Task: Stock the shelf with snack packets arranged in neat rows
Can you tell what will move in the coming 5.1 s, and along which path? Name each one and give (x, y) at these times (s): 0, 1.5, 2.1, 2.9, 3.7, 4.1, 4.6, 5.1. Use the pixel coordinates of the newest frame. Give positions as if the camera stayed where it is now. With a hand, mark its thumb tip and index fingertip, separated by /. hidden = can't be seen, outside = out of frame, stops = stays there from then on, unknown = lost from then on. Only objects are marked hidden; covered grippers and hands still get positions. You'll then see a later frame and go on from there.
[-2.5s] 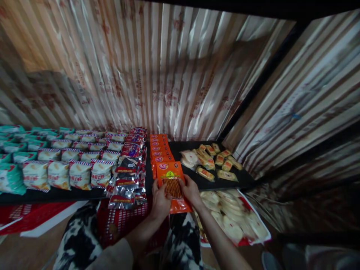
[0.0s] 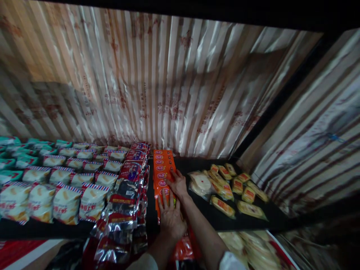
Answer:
orange snack packet: (172, 224) (164, 220) (164, 217) (166, 223) (165, 223) (165, 223) (164, 218) (162, 218)
left hand: (186, 213)/(179, 193) (174, 213)/(169, 192) (174, 211)/(167, 190) (176, 207)/(169, 191) (175, 208)/(171, 194) (176, 209)/(170, 194) (174, 209)/(169, 191) (172, 209)/(168, 191)
right hand: (166, 179)/(171, 171) (174, 186)/(173, 180) (178, 198)/(175, 191) (174, 173)/(174, 170) (165, 179)/(164, 173) (160, 177)/(160, 171) (190, 197)/(182, 190) (192, 207)/(185, 196)

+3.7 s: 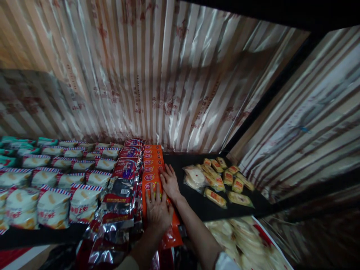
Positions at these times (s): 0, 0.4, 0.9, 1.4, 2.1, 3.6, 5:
orange snack packet: (162, 218) (162, 217) (160, 212) (159, 213) (160, 213) (160, 216) (156, 227)
left hand: (172, 203)/(166, 189) (172, 203)/(166, 189) (170, 204)/(165, 187) (169, 204)/(164, 186) (170, 203)/(164, 186) (173, 209)/(170, 194) outside/(159, 258)
right hand: (161, 175)/(159, 168) (156, 173)/(156, 166) (186, 191)/(178, 184) (188, 201)/(181, 190) (189, 203)/(181, 194) (193, 202)/(184, 197) (181, 208)/(175, 202)

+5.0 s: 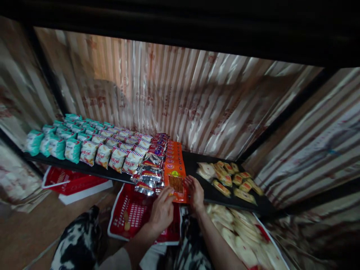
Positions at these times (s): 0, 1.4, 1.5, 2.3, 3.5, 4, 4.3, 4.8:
left hand: (168, 204)/(177, 198) (134, 179)/(133, 181) (134, 179)/(133, 181) (136, 180)/(134, 178) (133, 177)/(135, 176) (136, 176)/(136, 176) (135, 174)/(136, 173) (157, 168)/(158, 159)
right hand: (194, 179)/(190, 178) (165, 170)/(163, 169) (163, 169)/(162, 168) (158, 168)/(161, 166) (161, 154)/(165, 153) (159, 154)/(164, 154) (159, 155)/(162, 153) (160, 152)/(164, 149)

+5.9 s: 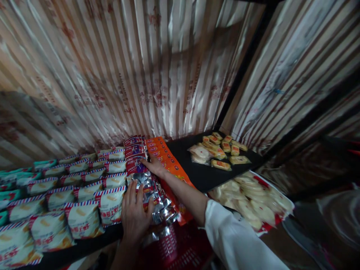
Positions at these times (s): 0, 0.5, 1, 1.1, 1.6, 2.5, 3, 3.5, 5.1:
orange snack packet: (183, 189) (183, 189) (183, 189) (183, 189) (183, 189) (183, 189) (183, 189) (183, 189) (184, 198)
row of silver foil snack packets: (154, 202) (155, 202) (154, 200) (154, 200) (156, 201) (156, 204) (156, 202) (156, 203) (151, 210)
left hand: (149, 198)/(143, 185) (150, 197)/(144, 184) (149, 197)/(144, 183) (149, 196)/(144, 183) (149, 198)/(143, 184) (149, 197)/(144, 183) (149, 197)/(144, 183) (148, 197)/(143, 183) (154, 208)/(153, 195)
right hand: (140, 159)/(144, 153) (138, 155)/(144, 151) (137, 152)/(143, 147) (137, 152)/(144, 147) (153, 154)/(152, 154) (148, 171)/(150, 167) (146, 162)/(148, 159) unknown

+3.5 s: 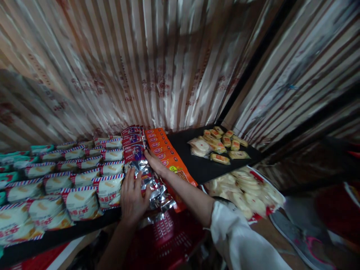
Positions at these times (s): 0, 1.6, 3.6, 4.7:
orange snack packet: (182, 181) (184, 189) stops
row of silver foil snack packets: (154, 191) (149, 197) stops
left hand: (147, 185)/(142, 172) (152, 196)/(152, 183) outside (277, 267)/(264, 250)

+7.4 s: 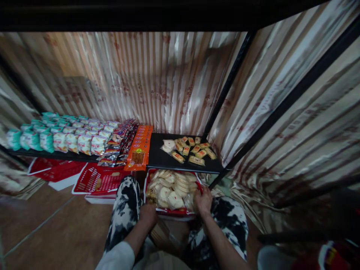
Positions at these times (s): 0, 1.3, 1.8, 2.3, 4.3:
red basket of rice cracker packets: (173, 192) (177, 180) stops
left hand: (153, 213)/(154, 210) (137, 154)/(138, 151) (140, 155)/(139, 151) (140, 154)/(139, 150) (140, 145)/(137, 143)
right hand: (198, 190)/(199, 185) (156, 148)/(155, 149) (153, 147)/(154, 148) unknown

